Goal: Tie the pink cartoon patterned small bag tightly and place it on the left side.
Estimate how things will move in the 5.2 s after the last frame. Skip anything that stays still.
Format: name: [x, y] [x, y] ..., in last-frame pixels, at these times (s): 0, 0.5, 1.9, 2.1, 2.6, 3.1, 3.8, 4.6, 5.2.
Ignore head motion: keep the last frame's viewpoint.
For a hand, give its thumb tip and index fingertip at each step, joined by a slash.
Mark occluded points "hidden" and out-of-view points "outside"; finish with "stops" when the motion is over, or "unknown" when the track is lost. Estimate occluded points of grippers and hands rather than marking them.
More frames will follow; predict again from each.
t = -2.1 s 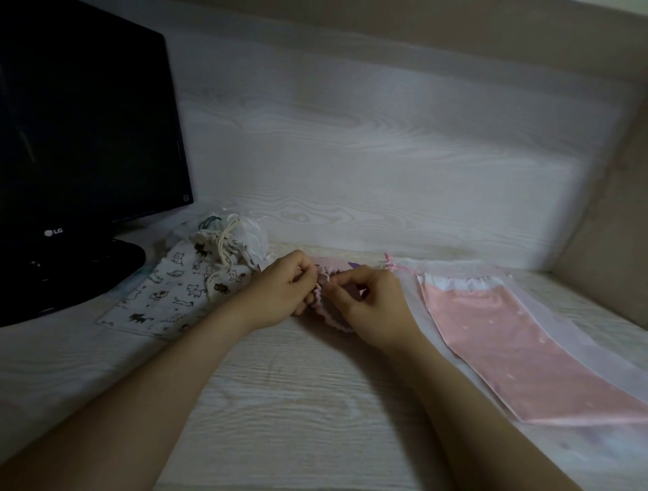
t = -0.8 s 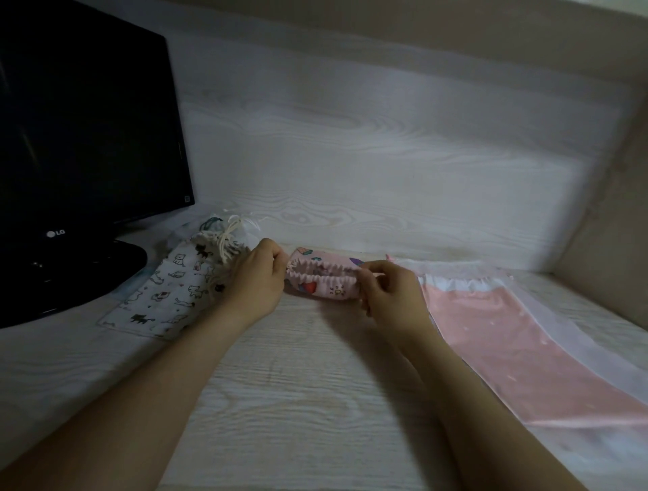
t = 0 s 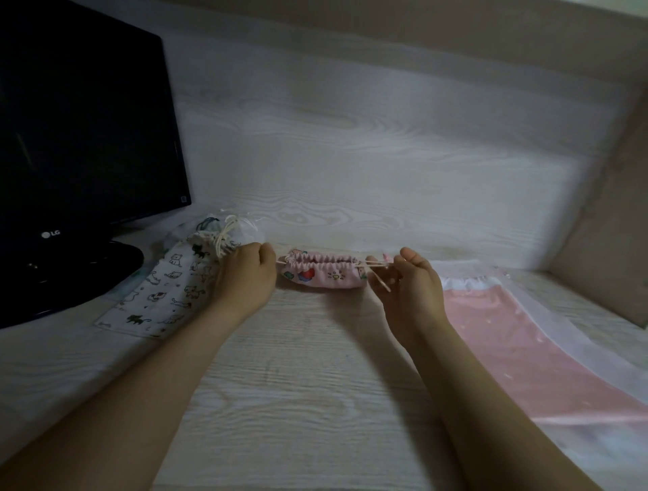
pink cartoon-patterned drawstring bag: [323, 270] [319, 281] [313, 284] [314, 285] [324, 296] [324, 303] [327, 308] [322, 312] [316, 312]
left hand: [265, 246]/[259, 273] [252, 238]/[248, 265] [285, 243]/[283, 237] [297, 255]/[291, 220] [319, 295]/[324, 241] [316, 283]/[331, 244] [330, 293]/[335, 295] [326, 288]/[328, 307] [316, 297]/[321, 293]
right hand: [392, 262]/[396, 252] [406, 260]/[400, 246] [347, 287]/[347, 285] [341, 285]/[340, 286] [353, 287]/[342, 278] [333, 286]/[325, 297] [339, 279]/[337, 296] [350, 279]/[339, 258] [327, 300]/[326, 300]

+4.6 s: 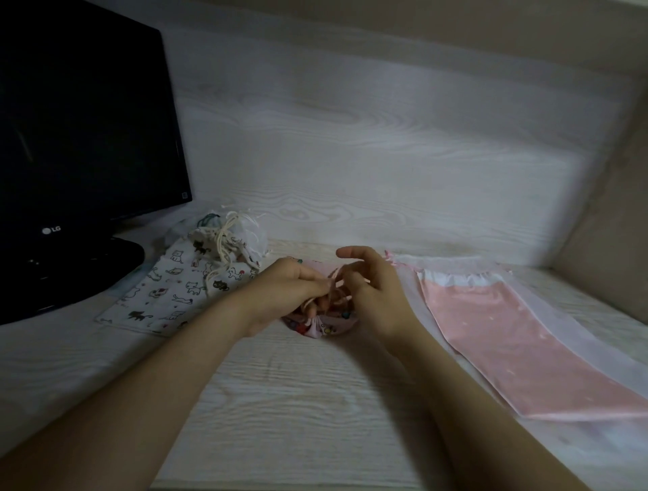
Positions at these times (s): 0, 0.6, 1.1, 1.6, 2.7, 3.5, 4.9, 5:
pink cartoon-patterned drawstring bag: [323, 308] [318, 308] [325, 299] [315, 291] [325, 288] [328, 288] [323, 302] [323, 302]
left hand: [328, 284]/[330, 303] [318, 293]/[322, 290] [313, 289]/[324, 279] [293, 245]/[291, 266] [312, 270]/[314, 282] [313, 265]/[314, 275] [321, 262]/[326, 278] [322, 263]/[328, 277]
right hand: [352, 275]/[340, 254] [328, 296]/[327, 296] [335, 273]/[326, 289] [342, 264]/[335, 281] [347, 269]/[341, 286] [343, 265]/[354, 280] [328, 271]/[329, 276] [329, 268]/[332, 278]

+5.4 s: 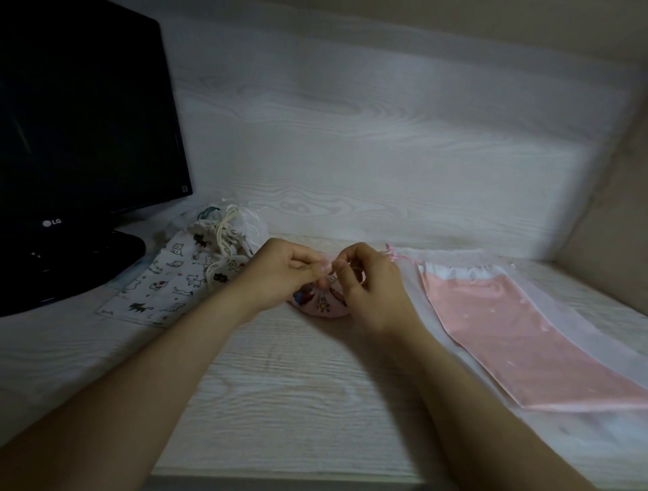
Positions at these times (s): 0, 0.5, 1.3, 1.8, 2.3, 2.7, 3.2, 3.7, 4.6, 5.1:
left hand: [326, 264]/[331, 267] [332, 280]/[334, 285] [327, 275]/[330, 282] [317, 277]/[329, 278] [321, 286]/[326, 276] [322, 285]/[312, 264] [314, 276]/[312, 274] [329, 279]/[333, 268] [319, 249]/[302, 272] [325, 247]/[324, 258]
right hand: [341, 258]/[338, 269] [346, 271]/[340, 258] [323, 289]/[318, 270] [320, 284]/[318, 276] [340, 292]/[329, 281] [322, 287]/[326, 289] [330, 280]/[326, 288] [337, 279]/[327, 280] [335, 273]/[329, 281] [340, 270]/[333, 279]

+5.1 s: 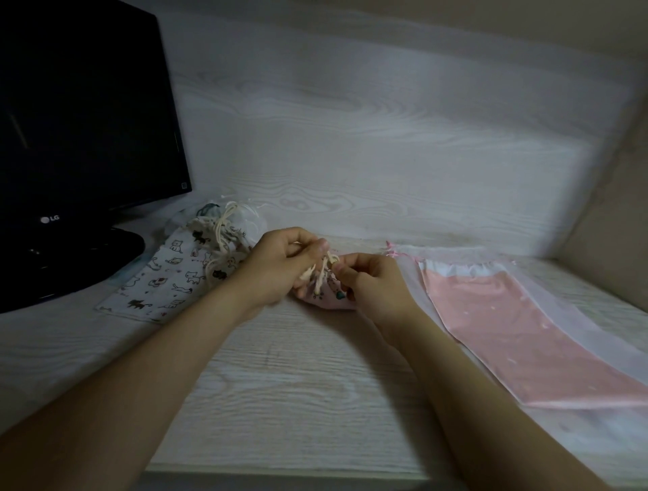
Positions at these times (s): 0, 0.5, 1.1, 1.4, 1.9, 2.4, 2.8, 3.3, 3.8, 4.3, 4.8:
pink cartoon-patterned drawstring bag: [325, 283] [328, 285] [326, 288] [323, 284] [323, 283] [318, 283] [318, 279] [321, 275] [326, 267] [303, 263] [244, 261]
left hand: [324, 244]/[323, 255] [329, 261]/[321, 274] [330, 263]/[318, 279] [307, 233]/[297, 266] [297, 245]/[300, 264] [293, 236]/[287, 256] [276, 263]/[271, 252] [275, 256]/[279, 254] [320, 271]/[324, 249] [286, 190]/[305, 200] [198, 165]/[209, 190]
right hand: [339, 267]/[332, 275] [338, 266]/[332, 273] [331, 269]/[327, 276] [333, 270]/[327, 271] [340, 269]/[331, 269] [344, 282]/[321, 279] [348, 279]/[332, 271] [347, 272]/[349, 270] [348, 257]/[343, 236] [340, 217]/[330, 206] [272, 236]/[252, 216]

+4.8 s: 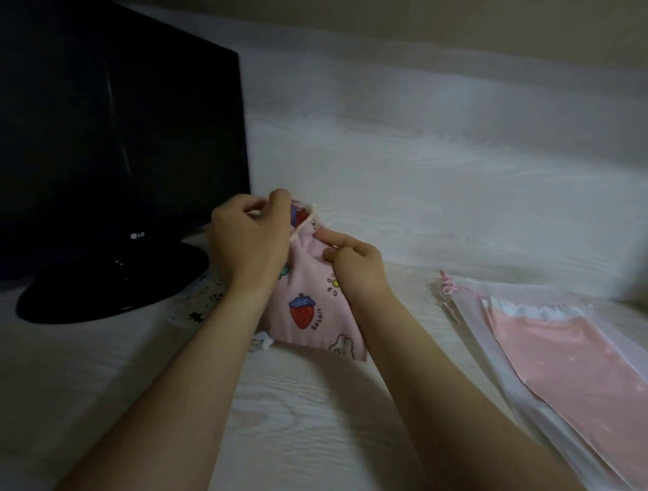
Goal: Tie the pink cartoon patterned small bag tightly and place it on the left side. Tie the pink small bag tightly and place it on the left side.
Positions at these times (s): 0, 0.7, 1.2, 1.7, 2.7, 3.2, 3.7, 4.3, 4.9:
pink cartoon-patterned drawstring bag: [309, 289] [273, 303] [254, 292] [252, 291] [247, 288] stops
pink drawstring bag with white top: [582, 385] [582, 385] [582, 385] [582, 385] [607, 398] [574, 363] [473, 301] [414, 288] [408, 285]
left hand: [276, 195]/[283, 219] [251, 244]/[229, 219] [286, 272]/[260, 250] [303, 266]/[268, 245] [411, 311]/[402, 319] [399, 304]/[401, 293] [341, 283]/[372, 259] [363, 275]/[363, 278] [348, 264]/[346, 266]
right hand: [335, 264]/[316, 243] [308, 265]/[290, 256] [300, 285]/[299, 261] [331, 286]/[329, 269] [489, 326]/[491, 303] [479, 311]/[483, 275] [419, 290]/[414, 292] [440, 305]/[457, 290] [466, 285]/[448, 273]

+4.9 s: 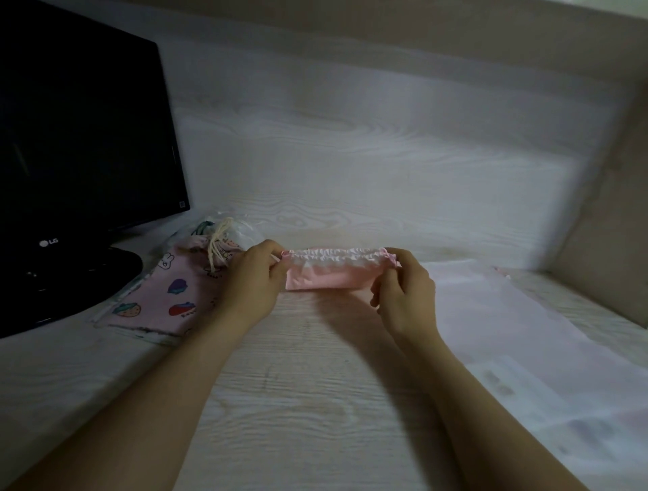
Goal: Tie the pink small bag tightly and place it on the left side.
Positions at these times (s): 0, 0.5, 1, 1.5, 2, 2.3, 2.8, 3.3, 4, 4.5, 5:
pink drawstring bag with white top: [337, 270] [330, 274] [324, 276] [329, 281] [332, 281] [326, 282] [326, 283] [331, 287] [327, 287] [321, 292] [329, 300]
left hand: [286, 256]/[285, 258] [261, 252]/[272, 250] [237, 248]/[254, 246] [243, 243]/[253, 239] [256, 243]/[262, 231] [246, 244]/[257, 230] [271, 257]/[274, 268] [295, 270]/[260, 291] [273, 253]/[262, 272] [288, 255]/[291, 257] [308, 270]/[323, 271]
right hand: [393, 267]/[378, 256] [399, 266]/[390, 258] [434, 258]/[413, 257] [433, 253]/[405, 259] [422, 250]/[406, 249] [380, 265]/[372, 273] [382, 271]/[389, 299] [403, 279]/[406, 305] [393, 261]/[394, 296] [355, 288]/[357, 287] [366, 276]/[354, 265]

